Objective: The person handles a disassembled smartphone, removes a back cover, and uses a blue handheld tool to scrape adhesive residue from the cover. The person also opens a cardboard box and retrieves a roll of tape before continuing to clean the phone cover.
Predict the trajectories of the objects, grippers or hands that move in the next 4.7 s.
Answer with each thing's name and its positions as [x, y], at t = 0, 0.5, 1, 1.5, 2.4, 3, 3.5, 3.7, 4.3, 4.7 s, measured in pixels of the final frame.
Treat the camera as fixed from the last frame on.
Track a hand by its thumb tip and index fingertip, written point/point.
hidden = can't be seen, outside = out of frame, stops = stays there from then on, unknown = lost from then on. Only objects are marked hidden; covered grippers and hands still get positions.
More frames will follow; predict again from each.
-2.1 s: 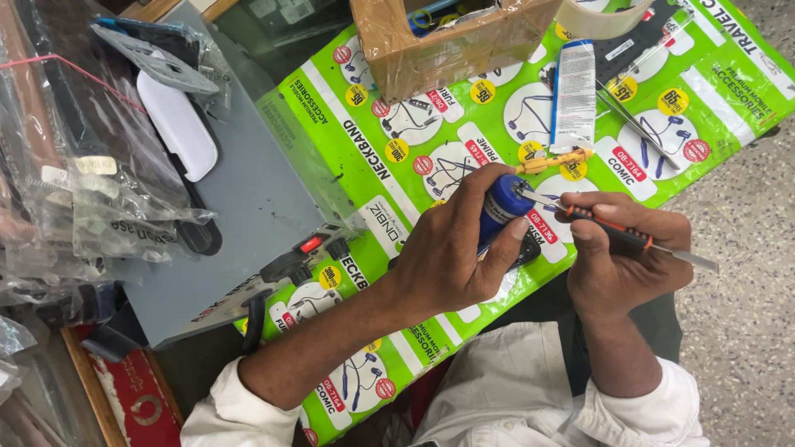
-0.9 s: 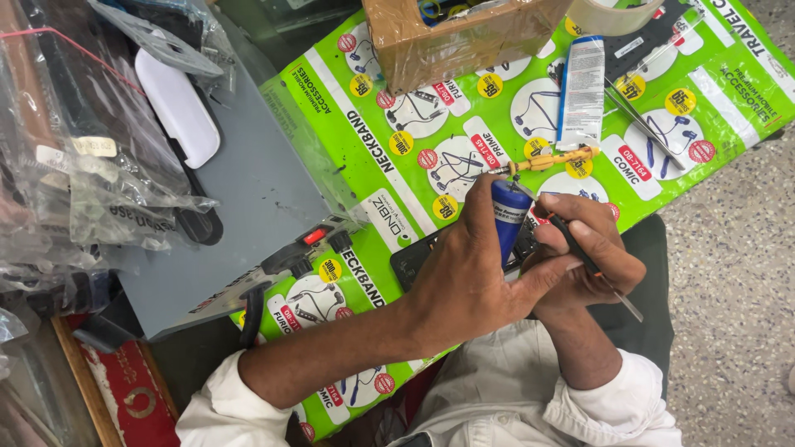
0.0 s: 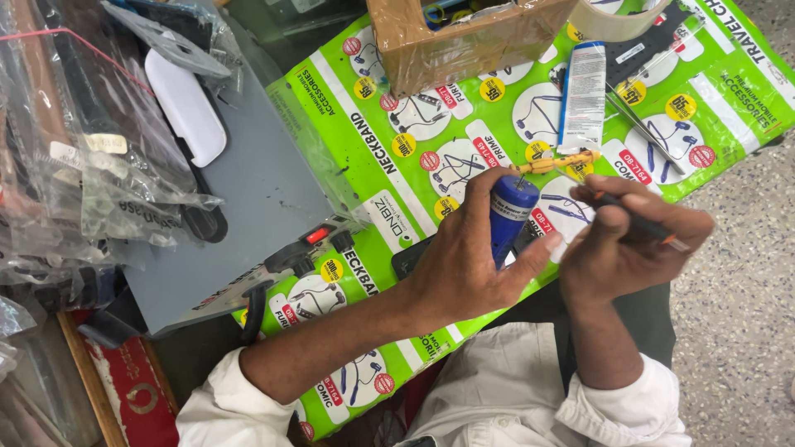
blue handheld glue remover tool: [508, 216] [508, 245] [507, 239] [513, 236] [486, 173] [713, 202] [693, 173] [691, 173] [583, 201] [699, 219]
black and orange metal scraper: [634, 221] [645, 251] [618, 256] [564, 249] [562, 116] stops
black phone back cover frame: [465, 251] [465, 251] [465, 251] [465, 251] [465, 251] [511, 240] [520, 222] [507, 169] [513, 167] [651, 171]
left hand: [551, 247]/[510, 171] [530, 259]/[544, 217] [541, 252]/[538, 209] [544, 249]/[534, 212] [490, 174]/[461, 120] [491, 289]/[498, 199] [491, 271]/[489, 201] [497, 228]/[475, 150] [500, 180]/[467, 143] [501, 177]/[510, 133]
right hand: [606, 211]/[644, 204] [599, 255]/[641, 229] [573, 256]/[625, 235] [538, 263]/[590, 259] [544, 211]/[557, 139] [736, 208]/[722, 155] [697, 192]/[686, 149] [699, 188]/[684, 145] [535, 212]/[576, 160] [723, 184]/[706, 186]

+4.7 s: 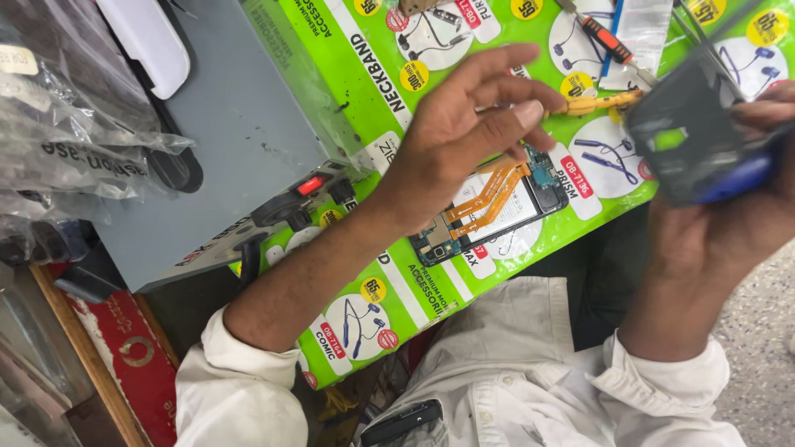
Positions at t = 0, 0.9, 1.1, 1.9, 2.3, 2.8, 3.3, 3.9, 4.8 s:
blue handheld glue remover tool: [745, 171] [701, 146] [699, 140] [573, 174] [567, 177] [558, 182] [557, 185] [560, 183] [560, 180]
black phone back cover frame: [702, 112] [500, 50] [462, 35] [501, 43] [528, 34] [546, 39] [546, 42] [541, 38] [535, 34]
left hand: [517, 118]/[532, 61] [482, 60]/[504, 55] [467, 49]/[467, 36] [498, 66]/[490, 53] [517, 83]/[507, 66] [533, 100]/[523, 83] [530, 107]/[520, 92] [527, 105]/[524, 89] [525, 101]/[515, 92]
right hand: [785, 129]/[761, 132] [763, 123]/[726, 95] [784, 120]/[730, 79] [618, 154]/[535, 120] [597, 176]/[539, 132] [583, 185]/[533, 136] [580, 190]/[533, 147] [588, 188]/[539, 144] [594, 181]/[539, 138]

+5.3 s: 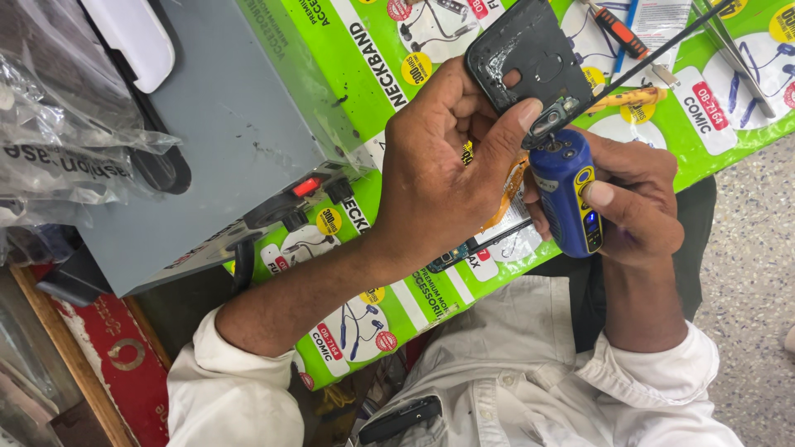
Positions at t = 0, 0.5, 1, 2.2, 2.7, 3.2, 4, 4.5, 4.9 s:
blue handheld glue remover tool: [568, 192] [575, 192] [578, 193] [578, 191] [576, 187] [630, 166] [576, 188] [641, 153] [578, 182]
black phone back cover frame: [544, 58] [545, 60] [545, 63] [553, 58] [556, 63] stops
left hand: [531, 116]/[522, 103] [531, 117]/[522, 105] [533, 120]/[523, 105] [541, 118]/[528, 102] [545, 126]/[532, 103] [539, 127]/[530, 103] [549, 130]/[536, 111] [547, 137]/[534, 114] [545, 129]/[532, 110]
right hand: [602, 197]/[545, 148] [613, 193]/[547, 169] [620, 194]/[555, 159] [599, 203]/[562, 147] [595, 192]/[569, 133] [671, 162]/[616, 111] [593, 198]/[571, 130] [674, 157]/[621, 115] [596, 186]/[577, 123]

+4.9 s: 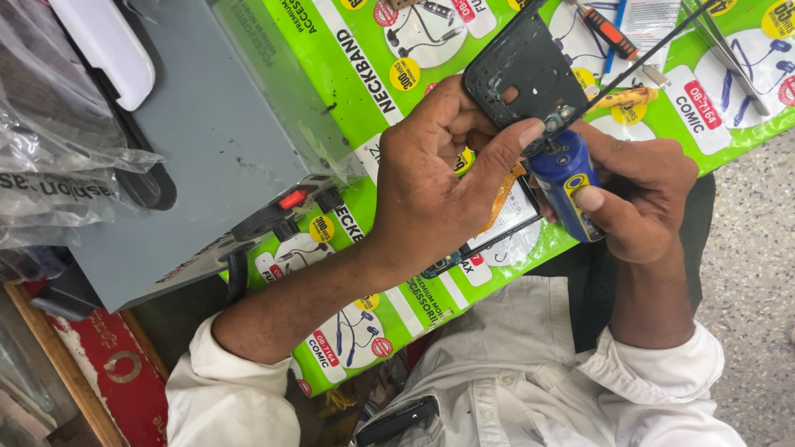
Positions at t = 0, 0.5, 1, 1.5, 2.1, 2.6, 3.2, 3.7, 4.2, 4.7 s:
blue handheld glue remover tool: [568, 185] [572, 182] [572, 180] [567, 186] [573, 182] [660, 142] [551, 194] [579, 177] [565, 185] [569, 182]
black phone back cover frame: [539, 72] [536, 70] [531, 68] [532, 71] [530, 72] [535, 88] [532, 84] [529, 83] [528, 84] [526, 74]
right hand: [585, 189]/[566, 126] [588, 186]/[567, 123] [590, 179]/[570, 121] [584, 192]/[564, 129] [589, 187]/[571, 124] [703, 139]/[645, 86] [564, 209]/[554, 142] [598, 184]/[569, 129] [580, 187]/[562, 120] [581, 184]/[567, 125]

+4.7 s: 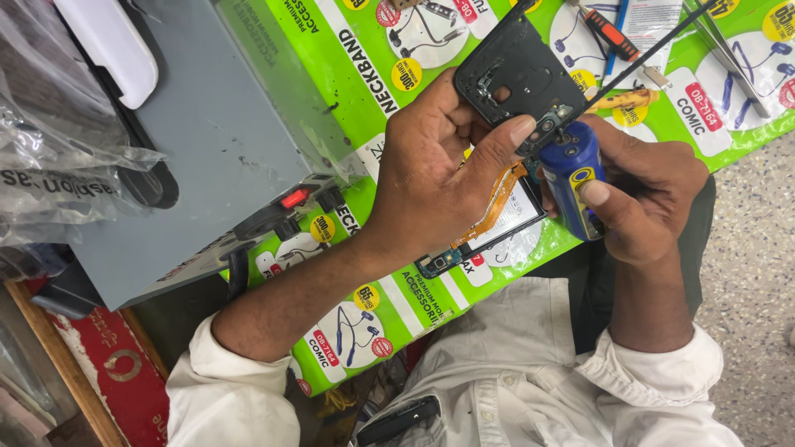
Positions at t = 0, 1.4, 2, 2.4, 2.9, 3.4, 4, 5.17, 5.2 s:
blue handheld glue remover tool: [574, 181] [576, 182] [583, 181] [653, 147] [574, 180] [576, 177] [583, 171] [556, 185] [552, 186]
left hand: [526, 130]/[524, 106] [522, 128]/[520, 109] [522, 132]/[520, 113] [517, 132]/[516, 109] [515, 129]/[513, 106] [515, 129]/[510, 110] [512, 127]/[507, 108] stops
right hand: [586, 183]/[572, 123] [592, 187]/[571, 126] [604, 185]/[569, 131] [707, 143]/[636, 95] [592, 182]/[566, 128] [595, 182]/[564, 130] [598, 175]/[567, 131] [566, 194]/[549, 128] [568, 193]/[550, 127]

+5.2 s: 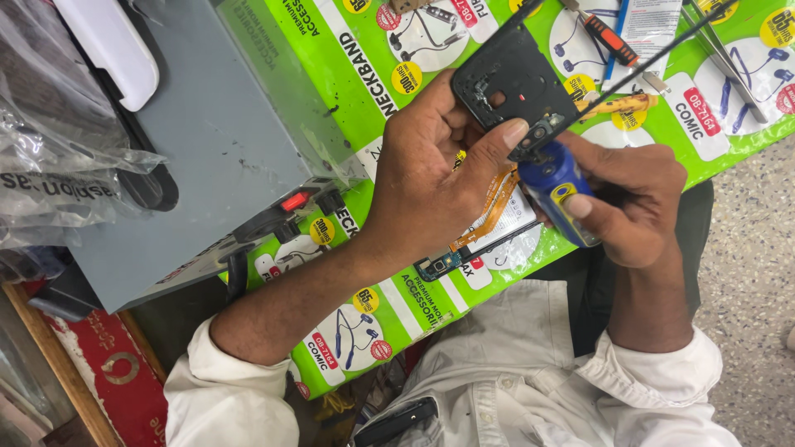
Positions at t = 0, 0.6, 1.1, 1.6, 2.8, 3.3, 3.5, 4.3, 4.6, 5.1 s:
blue handheld glue remover tool: [559, 192] [555, 195] [582, 179] [616, 163] [572, 183] [581, 177] [584, 178] [589, 175] [579, 178] [586, 175]
left hand: [519, 129]/[517, 109] [524, 133]/[513, 116] [510, 125]/[505, 111] [493, 117]/[485, 109] [497, 123]/[489, 119] [498, 123]/[497, 108] [500, 122]/[499, 108] [498, 122]/[494, 111] stops
right hand: [575, 200]/[557, 133] [571, 203]/[551, 139] [603, 183]/[575, 128] [643, 160]/[597, 112] [588, 188]/[567, 129] [598, 181]/[575, 121] [603, 183]/[578, 119] [608, 179]/[577, 121] [600, 183]/[570, 125] [608, 179]/[576, 121]

